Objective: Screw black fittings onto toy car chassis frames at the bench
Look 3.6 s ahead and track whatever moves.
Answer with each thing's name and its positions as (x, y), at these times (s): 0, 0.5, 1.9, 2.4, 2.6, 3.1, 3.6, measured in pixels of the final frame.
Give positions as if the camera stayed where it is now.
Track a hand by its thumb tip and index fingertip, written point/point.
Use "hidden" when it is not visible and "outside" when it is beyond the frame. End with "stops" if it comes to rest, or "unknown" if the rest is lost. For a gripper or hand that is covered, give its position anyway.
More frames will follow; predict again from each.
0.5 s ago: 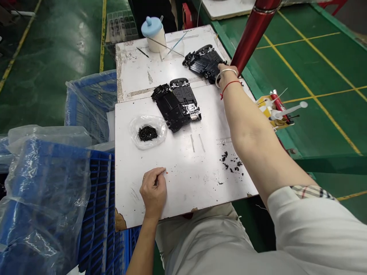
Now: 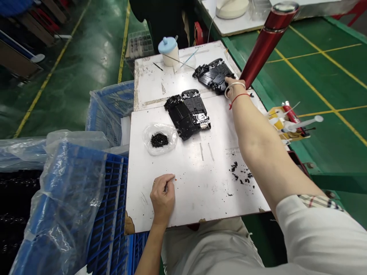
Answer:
black toy car chassis: hidden hidden (216, 133) (214, 122) (226, 129) (215, 210) (197, 230)
left hand: (168, 181)/(174, 177) (169, 181)/(174, 177) (166, 190)/(173, 186) (168, 189)/(174, 184) (168, 188)/(173, 182) (208, 224)/(218, 202) (182, 225)/(209, 226)

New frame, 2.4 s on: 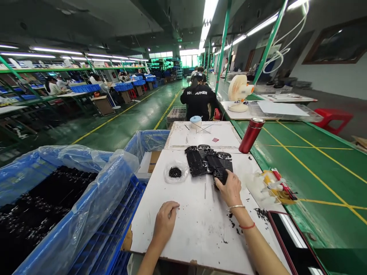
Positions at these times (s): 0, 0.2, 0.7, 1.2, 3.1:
black toy car chassis: (216, 167) (223, 173) (207, 232) (190, 241) (192, 236)
left hand: (174, 208)/(180, 207) (175, 207)/(179, 204) (200, 245)/(212, 238) (178, 242)/(201, 251) (183, 241)/(201, 243)
right hand: (217, 178)/(225, 171) (225, 176)/(229, 171) (215, 273)/(221, 242) outside/(200, 264) (260, 177)/(262, 180)

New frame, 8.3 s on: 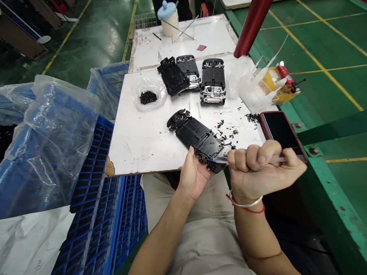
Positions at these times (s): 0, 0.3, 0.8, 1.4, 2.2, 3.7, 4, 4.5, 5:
black toy car chassis: (196, 139) (197, 139) (197, 140) (202, 140) (193, 148) (184, 141) stops
syringe with blue tip: (255, 160) (254, 159) (249, 153) (267, 161) (295, 55) (298, 62) stops
left hand: (193, 146)/(211, 141) (193, 146)/(210, 142) (194, 146)/(212, 142) (195, 145)/(210, 141) (205, 174)/(179, 157) (185, 173)/(172, 153) (180, 173)/(173, 156) (192, 182)/(198, 178) (187, 170)/(193, 168)
right hand: (291, 145)/(264, 166) (292, 143)/(263, 165) (287, 134)/(257, 156) (331, 144)/(287, 175) (347, 6)/(293, 50) (226, 134)/(228, 138) (218, 148)/(218, 149) (199, 179)/(199, 176) (203, 169)/(203, 165)

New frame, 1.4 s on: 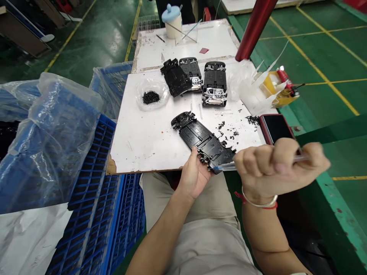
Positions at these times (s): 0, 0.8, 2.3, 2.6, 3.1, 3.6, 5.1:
black toy car chassis: (202, 141) (194, 148) (185, 141) (186, 142) (186, 142) (188, 140) (190, 142)
syringe with blue tip: (267, 161) (293, 63) (295, 69) stops
left hand: (196, 146)/(211, 142) (205, 174)/(180, 158) (186, 173)/(173, 153) (181, 173)/(175, 156) (193, 182)/(199, 178) (188, 170)/(194, 168) (204, 154)/(205, 157)
right hand: (326, 145)/(285, 175) (340, 19)/(291, 57) (226, 136)/(228, 140) (219, 149)/(219, 150) (200, 179)/(200, 175) (203, 169)/(204, 166) (212, 169)/(213, 170)

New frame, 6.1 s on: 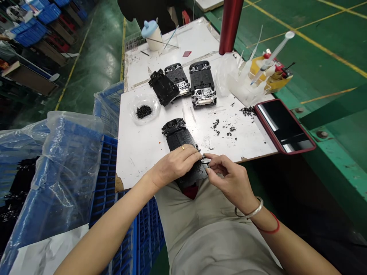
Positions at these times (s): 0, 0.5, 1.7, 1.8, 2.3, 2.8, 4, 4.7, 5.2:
black toy car chassis: (182, 149) (186, 154) (164, 173) (162, 174) (159, 178) (161, 173) (161, 169) stops
left hand: (197, 159)/(202, 158) (172, 160)/(171, 150) (152, 199)/(157, 184) (151, 200)/(156, 184) (143, 204)/(153, 184) (140, 195)/(150, 179) (149, 188)/(150, 171) (152, 187)/(152, 169) (149, 187)/(152, 171)
right hand: (209, 169)/(210, 171) (210, 171)/(213, 170) (134, 115)/(137, 111) (135, 117)/(138, 110) (129, 111)/(135, 109) (111, 141)/(133, 137) (149, 175)/(150, 176) (146, 175)/(158, 176) (151, 178)/(157, 179)

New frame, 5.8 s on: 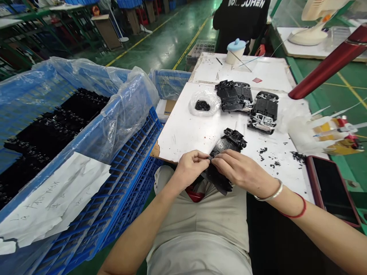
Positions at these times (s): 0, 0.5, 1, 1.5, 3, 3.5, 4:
black toy car chassis: (224, 160) (223, 165) (227, 167) (218, 162) (173, 138) stops
black toy car chassis with silver trim: (264, 112) (264, 112) (264, 112) (264, 112) (270, 105) (309, 109) (245, 176)
left hand: (210, 162)/(210, 158) (210, 167)/(209, 164) (209, 173)/(208, 169) (202, 188)/(199, 167) (157, 165)/(147, 148) (168, 173)/(165, 162) (229, 189)/(234, 184)
right hand: (217, 164)/(217, 169) (224, 168)/(221, 163) (237, 205)/(233, 196) (223, 201)/(218, 196) (255, 117)/(272, 113) (347, 119)/(296, 112) (275, 192)/(244, 185)

